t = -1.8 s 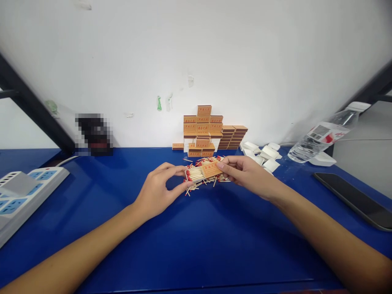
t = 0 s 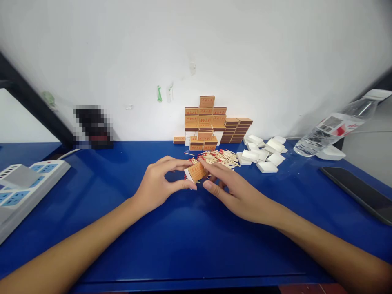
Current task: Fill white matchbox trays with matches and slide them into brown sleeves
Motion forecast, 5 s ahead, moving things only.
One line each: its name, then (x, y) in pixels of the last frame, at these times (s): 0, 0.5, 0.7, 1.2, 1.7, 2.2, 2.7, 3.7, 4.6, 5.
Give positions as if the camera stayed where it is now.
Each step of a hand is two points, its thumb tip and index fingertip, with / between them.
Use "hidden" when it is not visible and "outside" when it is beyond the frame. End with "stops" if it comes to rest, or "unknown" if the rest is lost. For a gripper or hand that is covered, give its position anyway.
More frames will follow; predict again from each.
brown matchbox sleeve: (197, 171) (195, 180) (196, 172) (192, 192) (198, 182) (199, 174) (163, 139) (167, 140) stops
white matchbox tray full of matches: (192, 174) (192, 184) (191, 174) hidden hidden hidden hidden hidden hidden hidden
white matchbox tray: hidden hidden hidden hidden hidden hidden hidden (256, 155) (199, 204) (199, 207)
left hand: (197, 187)/(193, 164) (199, 198)/(196, 167) (195, 184)/(195, 167) (196, 202)/(187, 184) (195, 187)/(187, 195) (195, 186)/(194, 169) (163, 142)/(159, 141) (167, 164)/(168, 162) (198, 217)/(186, 203) (196, 218)/(186, 207)
right hand: (203, 185)/(194, 159) (200, 193)/(192, 165) (204, 185)/(196, 162) (205, 196)/(201, 187) (202, 193)/(200, 184) (201, 178)/(209, 191) (209, 167)/(212, 176) (255, 156)/(256, 156) (203, 196)/(205, 196) (195, 171)/(196, 167)

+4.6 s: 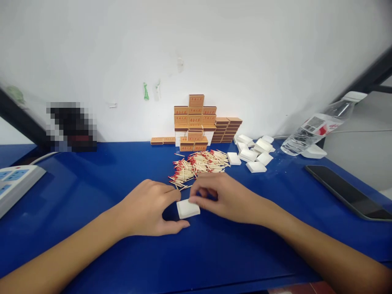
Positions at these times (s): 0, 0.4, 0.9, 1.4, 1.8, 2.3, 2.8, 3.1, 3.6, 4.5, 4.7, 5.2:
white matchbox tray: (188, 208) (189, 211) (185, 207) (184, 205) (184, 205) (186, 203) stops
bunch of red-tipped matches: hidden hidden hidden hidden (184, 166) (191, 157) (201, 181) (191, 196) (189, 199) stops
left hand: (187, 222)/(175, 207) (185, 223)/(175, 212) (183, 219)/(170, 209) (182, 217)/(169, 208) (182, 217)/(170, 207) (182, 213)/(173, 202) (185, 209)/(181, 196) (186, 209)/(179, 198) (185, 211)/(181, 194) (185, 211)/(180, 197) (185, 211)/(183, 196) (186, 211)/(186, 205)
right hand: (192, 200)/(194, 200) (184, 174)/(186, 169) (184, 169)/(195, 168) (188, 172)/(199, 169) (188, 169)/(195, 168) (189, 161)/(201, 162) (194, 184)/(208, 185) (191, 203)/(193, 202) (203, 206)/(208, 196) (203, 202)/(206, 206) (203, 202)/(205, 206) (203, 205)/(200, 210)

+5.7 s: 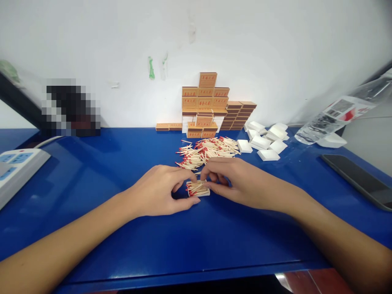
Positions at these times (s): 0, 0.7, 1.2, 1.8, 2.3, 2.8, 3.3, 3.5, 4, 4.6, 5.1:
left hand: (196, 199)/(195, 187) (196, 199)/(188, 187) (196, 200)/(187, 189) (197, 201)/(188, 188) (196, 203)/(185, 188) (191, 200)/(188, 197) (192, 193)/(191, 194) (193, 191)/(192, 192) (195, 187)/(190, 190) (197, 197)/(191, 186) (197, 198)/(189, 186)
right hand: (208, 185)/(207, 188) (204, 192)/(207, 194) (202, 193)/(207, 195) (206, 192)/(208, 195) (205, 193)/(208, 194) (207, 191)/(211, 194) (208, 190)/(212, 194) (207, 189)/(209, 192) (207, 185)/(208, 189) (201, 188)/(206, 190) (205, 187)/(205, 189)

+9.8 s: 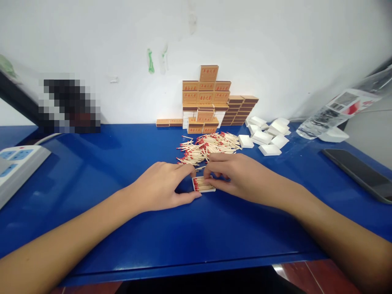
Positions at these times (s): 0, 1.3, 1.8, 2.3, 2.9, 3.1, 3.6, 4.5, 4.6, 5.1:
white matchbox tray: (204, 185) (204, 186) (204, 186) (206, 195) (205, 192) (205, 191) (204, 189) (202, 182) stops
bunch of red-tipped matches: (203, 185) (202, 193) (202, 193) (202, 193) (202, 193) (202, 193) (202, 193) hidden hidden hidden
bunch of red-tipped matches: hidden hidden hidden (202, 154) (202, 157) (202, 161) (205, 159) (200, 180) stops
left hand: (198, 194)/(190, 182) (197, 195)/(191, 182) (197, 195)/(192, 183) (198, 204)/(192, 191) (198, 202)/(191, 188) (198, 202)/(191, 188) (197, 199)/(190, 184) (195, 191)/(188, 179) (195, 192)/(188, 178) (195, 188)/(189, 185)
right hand: (209, 180)/(208, 183) (220, 153)/(224, 158) (218, 155)/(216, 157) (197, 156)/(199, 158) (195, 161)/(203, 162) (197, 163)/(205, 166) (203, 160)/(210, 166) (214, 179)/(212, 176) (213, 180)/(213, 179) (209, 179)/(212, 182)

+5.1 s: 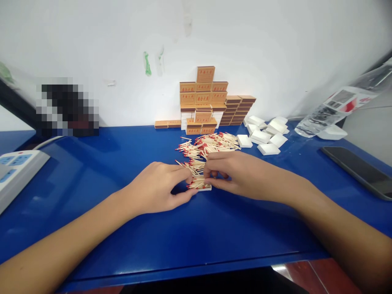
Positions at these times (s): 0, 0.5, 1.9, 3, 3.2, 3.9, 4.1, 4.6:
left hand: (194, 189)/(188, 187) (188, 190)/(186, 188) (190, 184)/(193, 185) (187, 182)/(188, 186) (187, 181)/(187, 184) (184, 175)/(186, 178) (185, 174)/(186, 177) (185, 172)/(186, 174)
right hand: (209, 180)/(212, 183) (221, 185)/(223, 186) (217, 183)/(221, 186) (205, 182)/(210, 188) (206, 183)/(209, 188) (203, 181)/(211, 186) (205, 182)/(211, 186) (205, 179)/(212, 182)

